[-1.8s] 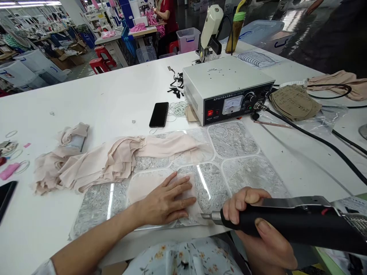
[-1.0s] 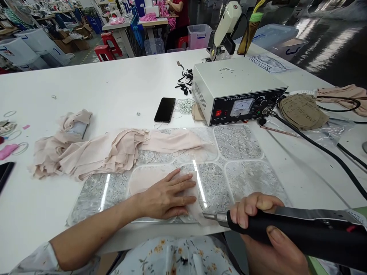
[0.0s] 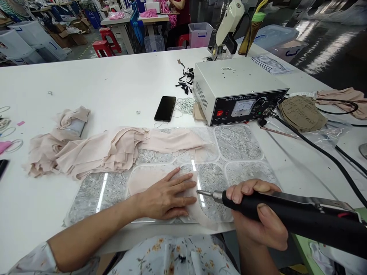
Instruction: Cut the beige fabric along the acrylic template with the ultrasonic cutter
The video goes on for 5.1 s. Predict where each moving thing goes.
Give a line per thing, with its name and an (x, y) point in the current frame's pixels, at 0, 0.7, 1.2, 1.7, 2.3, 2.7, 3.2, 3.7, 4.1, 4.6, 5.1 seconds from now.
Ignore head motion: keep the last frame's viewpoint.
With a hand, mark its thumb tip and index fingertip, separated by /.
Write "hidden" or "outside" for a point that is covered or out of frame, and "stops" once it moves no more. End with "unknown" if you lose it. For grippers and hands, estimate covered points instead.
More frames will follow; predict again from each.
black handheld ultrasonic cutter: (284, 214) (292, 221) (289, 224) (301, 227) (314, 247) (311, 252) (311, 254) (308, 255) (305, 257) (302, 252) (285, 245)
left hand: (187, 215)/(196, 201) (187, 213)/(196, 201) (186, 212)/(196, 200) (185, 208)/(195, 198) (184, 213)/(193, 202) (185, 214)/(193, 203) (185, 216)/(192, 205) (185, 219)/(191, 205) (185, 222)/(193, 204) stops
right hand: (260, 203)/(259, 192) (268, 209)/(266, 198) (263, 209)/(261, 201) (274, 212)/(272, 200) (281, 231)/(278, 218) (282, 237)/(276, 225) (286, 241)/(276, 229) (286, 243)/(275, 227) (284, 246)/(276, 233) (283, 243)/(275, 230) (265, 235)/(264, 225)

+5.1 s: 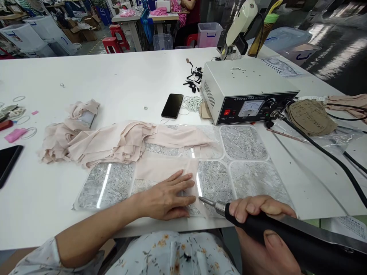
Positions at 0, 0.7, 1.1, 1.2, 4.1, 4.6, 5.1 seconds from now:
black handheld ultrasonic cutter: (290, 235) (286, 235) (292, 233) (287, 228) hidden hidden (287, 210)
beige fabric piece: (164, 170) (163, 168) (163, 167) (163, 167) (114, 187) (101, 176) (101, 176)
beige fabric piece: (179, 136) (179, 136) (179, 136) (179, 136) (179, 136) (185, 140) (185, 140)
left hand: (188, 216)/(196, 201) (188, 216)/(195, 201) (187, 214)/(195, 200) (187, 214)/(195, 200) (90, 192)/(103, 184) (187, 144)/(188, 137) (189, 138)/(190, 131)
right hand: (270, 225)/(269, 217) (262, 222)/(263, 218) (266, 216)/(266, 210) (262, 212)/(262, 204) unknown

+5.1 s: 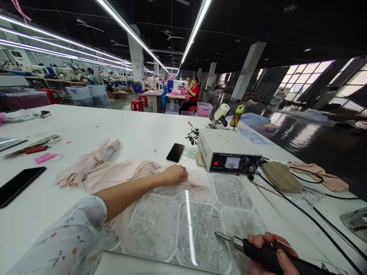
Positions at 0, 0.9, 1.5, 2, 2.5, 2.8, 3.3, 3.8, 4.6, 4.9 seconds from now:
black handheld ultrasonic cutter: (275, 260) (290, 272) (253, 230) (254, 234) (275, 256) (251, 235) (274, 248) (272, 245) (275, 241) (278, 245)
beige fabric piece: (186, 181) (174, 220) (166, 237) (166, 238) (164, 241) (163, 240) (165, 227) (168, 228) (168, 226) (169, 225)
left hand: (190, 180)/(191, 174) (167, 223)/(162, 230) (174, 228)/(180, 219) (174, 227)/(175, 223) (177, 228)/(175, 226) (178, 220)/(174, 223) (179, 224)/(182, 224) (189, 219)/(199, 214) (184, 217)/(201, 218) (184, 216)/(202, 217)
right hand: (279, 250)/(275, 243) (278, 261)/(273, 247) (232, 211)/(235, 208) (229, 215)/(233, 210) (255, 232)/(257, 224) (231, 217)/(235, 211) (249, 223)/(255, 219) (248, 224)/(252, 218) (253, 223)/(256, 217) (255, 225)/(257, 219)

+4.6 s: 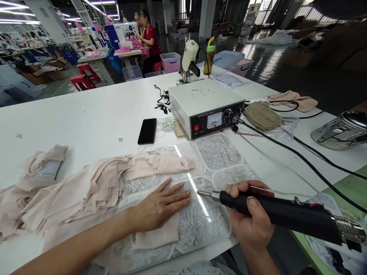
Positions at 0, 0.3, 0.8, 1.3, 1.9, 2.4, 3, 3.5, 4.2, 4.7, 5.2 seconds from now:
black handheld ultrasonic cutter: (278, 212) (282, 215) (279, 213) (278, 217) (277, 216) (278, 217) (282, 218) (278, 216) (271, 216) (268, 210) (267, 209)
left hand: (174, 207)/(192, 201) (174, 206)/(193, 200) (177, 205)/(193, 195) (181, 207)/(195, 199) (180, 209)/(194, 203) (180, 209)/(196, 205) (182, 210)/(194, 206) (183, 213)/(193, 207) stops
right hand: (250, 197)/(252, 187) (252, 197)/(252, 188) (251, 199)/(252, 190) (250, 202)/(253, 194) (250, 200)/(252, 193) (250, 199)/(250, 193) (255, 202)/(256, 194) (252, 203)/(253, 195) (247, 204)/(250, 201) (245, 199)/(249, 196) (244, 197)/(249, 194)

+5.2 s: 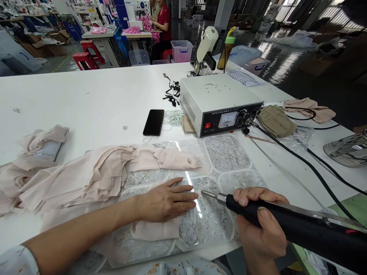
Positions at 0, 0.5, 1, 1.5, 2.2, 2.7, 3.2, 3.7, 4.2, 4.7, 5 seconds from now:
black handheld ultrasonic cutter: (288, 222) (287, 227) (279, 225) (265, 218) (270, 226) (276, 228) (285, 235) (296, 242) (320, 255) outside outside
beige fabric piece: (158, 225) (158, 227) (157, 230) (157, 230) (157, 230) (157, 231) (162, 231) (168, 226) (169, 212) (172, 201) (171, 206)
left hand: (186, 212)/(196, 206) (183, 215)/(194, 207) (178, 217)/(191, 209) (178, 217)/(190, 209) (177, 216)/(190, 207) (177, 217)/(190, 209) (168, 220)/(173, 210) (175, 218)/(176, 205) (175, 221)/(180, 211) (177, 217)/(185, 210) (175, 223)/(184, 216)
right hand: (260, 206)/(266, 203) (258, 209)/(263, 206) (253, 209)/(258, 205) (240, 205)/(245, 199) (245, 211)/(248, 209) (250, 214)/(254, 209) (251, 214)/(256, 209) (259, 217)/(265, 209) (270, 225)/(275, 218) (276, 240)/(278, 234) (270, 255)/(270, 243)

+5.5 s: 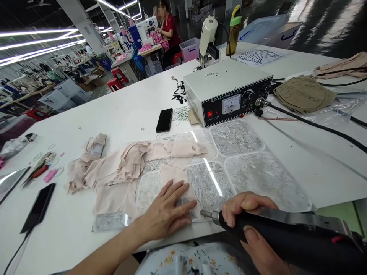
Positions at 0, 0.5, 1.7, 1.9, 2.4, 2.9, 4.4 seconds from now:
black handheld ultrasonic cutter: (284, 233) (283, 237) (272, 232) (271, 232) (272, 231) (269, 231) (267, 233)
left hand: (188, 220)/(196, 203) (187, 225)/(195, 204) (186, 227)/(197, 206) (188, 229)/(198, 206) (186, 229)/(197, 207) (186, 229)/(197, 206) (185, 232)/(192, 205)
right hand: (245, 221)/(247, 211) (245, 224)/(247, 215) (241, 219)/(242, 213) (243, 220)/(244, 212) (242, 218)/(244, 212) (243, 219)/(243, 212) (240, 224)/(243, 218)

